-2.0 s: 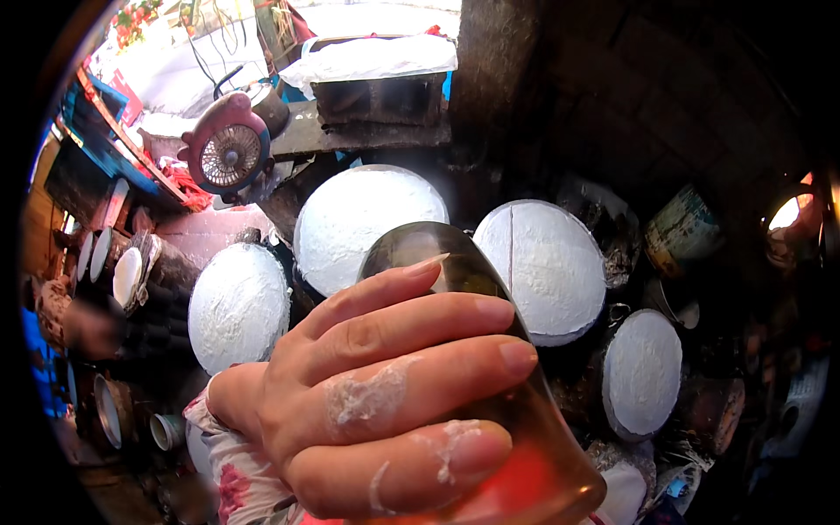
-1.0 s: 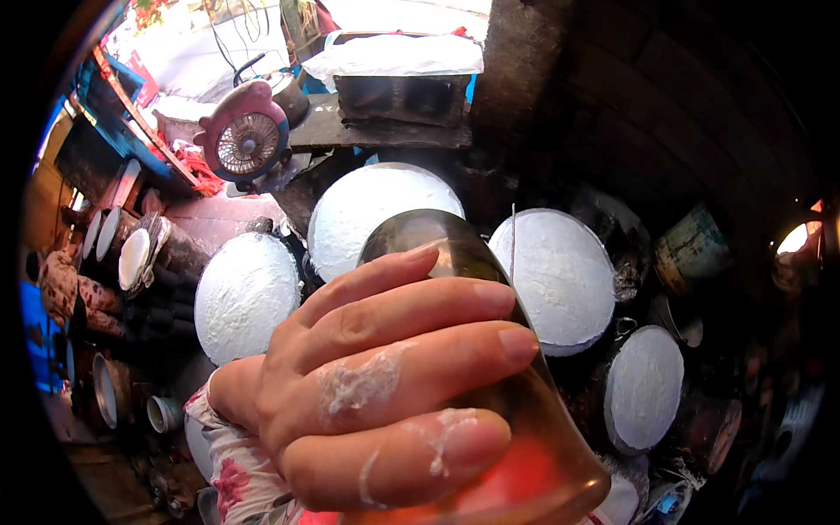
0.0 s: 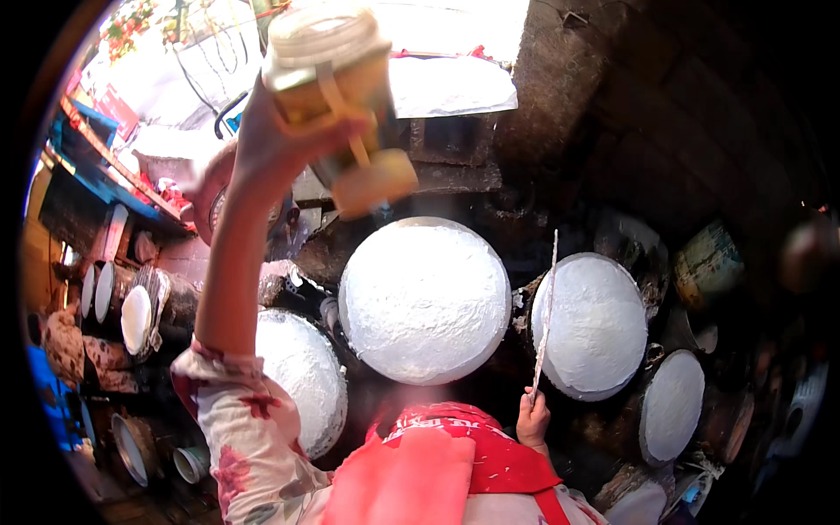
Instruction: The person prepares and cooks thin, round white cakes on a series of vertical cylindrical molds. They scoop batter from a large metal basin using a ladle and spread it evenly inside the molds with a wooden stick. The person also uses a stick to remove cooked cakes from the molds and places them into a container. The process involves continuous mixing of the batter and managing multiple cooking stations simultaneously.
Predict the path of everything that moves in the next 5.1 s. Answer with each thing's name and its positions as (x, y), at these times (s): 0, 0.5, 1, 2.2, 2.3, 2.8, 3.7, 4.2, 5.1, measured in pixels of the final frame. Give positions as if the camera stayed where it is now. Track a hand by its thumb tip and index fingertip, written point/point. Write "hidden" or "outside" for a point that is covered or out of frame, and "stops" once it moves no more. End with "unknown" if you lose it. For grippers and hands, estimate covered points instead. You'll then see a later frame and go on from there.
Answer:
translucent tea bottle: (333, 105) (337, 42) (348, 60) (356, 62) stops
long flat wooden stick: (546, 318) (557, 352) (559, 354) (627, 357) (679, 342) (703, 336) (765, 462) (630, 486) (607, 421)
thin round white cake: (672, 407) (672, 407) (672, 407) (672, 407) (672, 407) (643, 385) (713, 446) (623, 513) (623, 513)
left hand: (365, 123)/(326, 69) (356, 32)/(341, 22) (368, 47)/(340, 37) (408, 406)/(388, 386) (433, 433)/(422, 414) (425, 460)/(422, 438) (511, 430)/(526, 409) (527, 448)/(547, 431) (465, 494)/(465, 475)
right hand: (526, 397)/(528, 390) (520, 417)/(524, 412) (516, 421)/(521, 417) (614, 424)/(619, 424) (661, 409)/(665, 408) (694, 380)/(695, 374) (755, 470)/(758, 468) outside (594, 470)/(594, 469)

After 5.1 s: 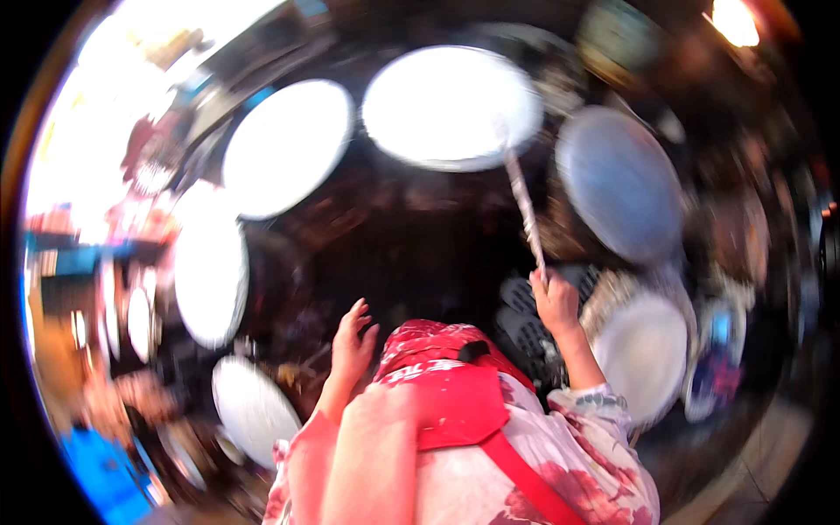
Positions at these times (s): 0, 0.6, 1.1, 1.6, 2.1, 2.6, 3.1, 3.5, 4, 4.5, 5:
long flat wooden stick: (522, 203) (407, 405) (406, 451) (405, 440) (390, 425) (351, 434) (352, 484) outside (315, 489) (381, 333) (611, 242)
metal ladle with orange handle: hidden (365, 501) (365, 501) (365, 501) (364, 501) (341, 491) (349, 517) outside outside (287, 468) (591, 251)
left hand: (374, 329)/(361, 301) outside (473, 523)/(472, 521) (427, 510)/(431, 499) (378, 496)/(384, 490) (365, 495)/(367, 499) (365, 519)/(366, 519) outside outside (305, 495)/(308, 477) (548, 275)/(558, 263)
right hand: (534, 275)/(539, 276) (432, 378)/(435, 366) (411, 446)/(418, 439) (419, 439)/(423, 434) (404, 410)/(407, 400) (384, 426)/(392, 418) (374, 475)/(390, 475) outside (354, 481)/(370, 477) (427, 379)/(432, 380) (574, 304)/(573, 307)

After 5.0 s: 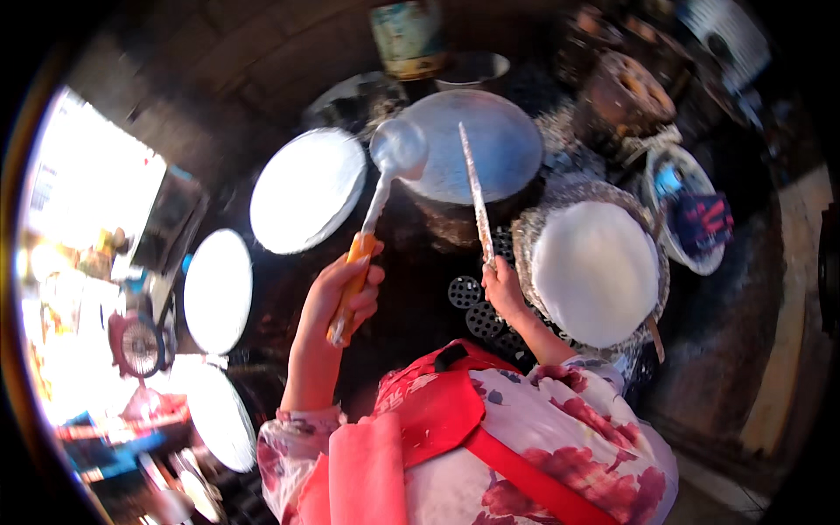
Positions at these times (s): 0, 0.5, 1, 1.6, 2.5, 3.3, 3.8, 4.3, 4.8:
long flat wooden stick: (476, 197) (523, 187) (505, 166) (513, 154) (459, 130) (450, 135) (479, 134) (489, 151) (485, 170)
metal ladle with orange handle: (373, 220) (488, 149) (467, 120) (411, 110) (377, 146) (348, 167) (342, 172) (340, 182) (364, 188)
left hand: (361, 259)/(379, 246) (476, 182)/(475, 162) (448, 154)/(459, 129) (394, 144)/(402, 116) (359, 184)/(358, 153) (336, 212)/(326, 191) (335, 216)/(329, 205) (333, 225)/(329, 212) (354, 235)/(344, 213)
right hand: (484, 267)/(489, 270) (499, 241)/(504, 241) (477, 220)/(488, 216) (495, 204)/(502, 200) (475, 186)/(476, 181) (495, 179)/(492, 175) (517, 167)/(513, 165) (534, 184)/(528, 181) (533, 218)/(530, 213)

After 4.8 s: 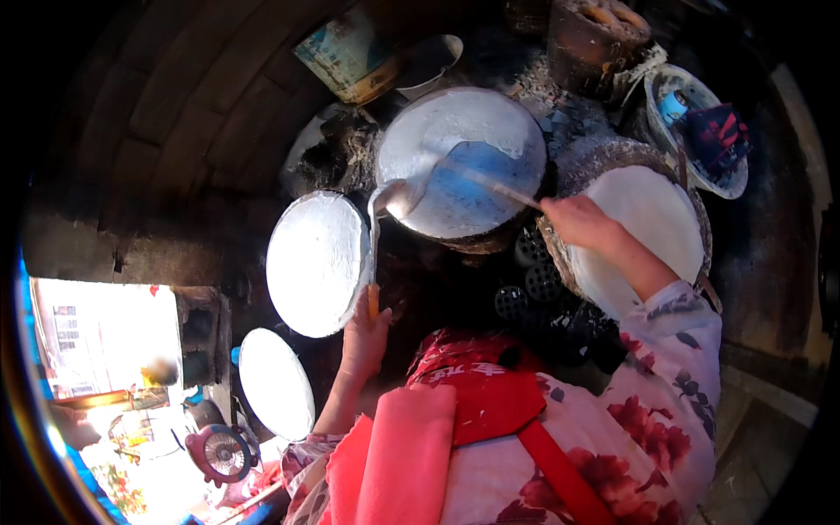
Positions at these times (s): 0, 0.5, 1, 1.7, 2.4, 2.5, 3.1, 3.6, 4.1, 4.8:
long flat wooden stick: (491, 184) (451, 241) (413, 246) (464, 242) (522, 130) (511, 116) (500, 178) (509, 155) (456, 204) (382, 191)
metal ladle with orange handle: (374, 256) (362, 238) (356, 245) (361, 251) (383, 254) (387, 252) (399, 255) (388, 242) (394, 229) (365, 245)
left hand: (386, 311)/(365, 289) (376, 312)/(359, 282) (362, 295)/(365, 276) (364, 291)/(373, 283) (381, 294)/(392, 287) (381, 292)/(394, 285) (390, 292)/(405, 285) (382, 274)/(394, 273) (392, 252)/(400, 253) (355, 266)/(374, 261)
right hand: (559, 219)/(555, 214) (473, 290)/(478, 292) (451, 301)/(458, 302) (510, 301)/(516, 303) (556, 178)/(555, 184) (541, 166)/(539, 167) (526, 222)/(528, 222) (541, 209)/(541, 210) (482, 263)/(488, 263) (444, 266)/(454, 263)

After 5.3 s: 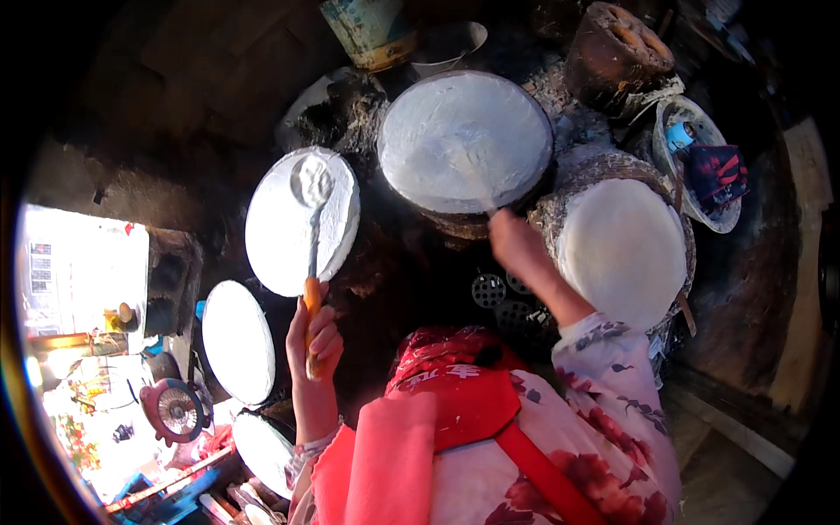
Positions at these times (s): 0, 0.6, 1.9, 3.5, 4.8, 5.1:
long flat wooden stick: (478, 180) (481, 196) (320, 388) (384, 276) (240, 152) (294, 42)
metal ladle with orange handle: (314, 256) (324, 368) (347, 486) (328, 467) (323, 430) (320, 424)
thin round white cake: (302, 223) (302, 223) (302, 223) (302, 216) (310, 188) (328, 132)
left hand: (297, 302)/(320, 285) (334, 407)/(346, 390) (373, 496)/(372, 486) (352, 489)/(353, 476) (345, 454)/(347, 442) (342, 451)/(346, 441)
right hand: (496, 224)/(502, 226) (507, 243)/(515, 242) (363, 372)/(371, 360) (440, 303)/(453, 298) (275, 183)/(285, 187) (299, 91)/(305, 101)

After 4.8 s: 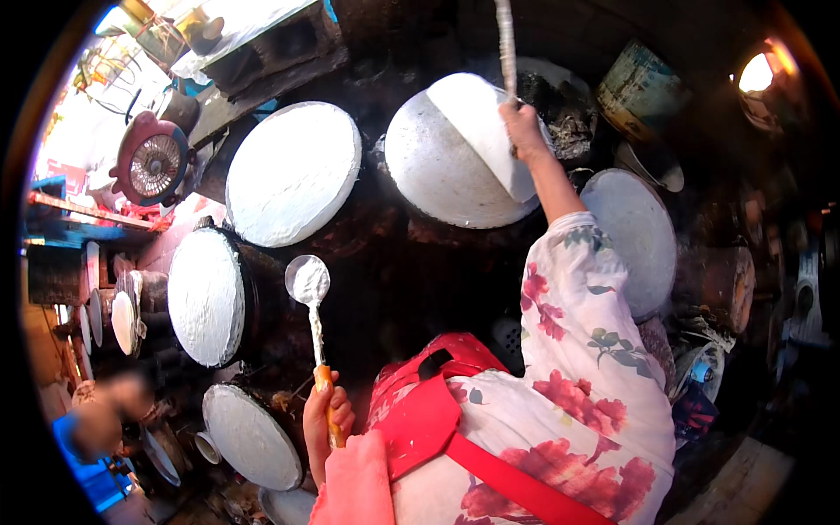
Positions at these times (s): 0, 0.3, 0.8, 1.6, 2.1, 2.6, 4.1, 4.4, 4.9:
long flat wooden stick: (507, 52) (656, 79) (607, 155) (626, 51) (782, 231) (644, 471) (444, 170) (469, 156) (573, 153)
metal ladle with orange handle: (318, 344) (323, 338) (333, 333) (337, 330) (356, 317) (399, 337) (338, 287) (341, 236) (347, 203)
thin round white cake: (480, 129) (548, 118) (545, 144) (557, 99) (684, 204) (627, 419) hidden hidden hidden
left hand: (324, 386)/(333, 375) (326, 382)/(335, 374) (327, 375)/(337, 368) (335, 377)/(345, 368) (345, 357)/(358, 351) (368, 367)/(382, 366) (317, 339)/(335, 332) (320, 287)/(340, 280) (324, 245)/(346, 239)
right hand: (499, 107)/(499, 118) (612, 97)/(607, 107) (576, 174)/(561, 190) (599, 77)/(601, 86) (756, 233)/(754, 229) (611, 452)/(611, 452) (483, 196)/(491, 209) (506, 173)/(508, 185) (550, 186)/(542, 204)

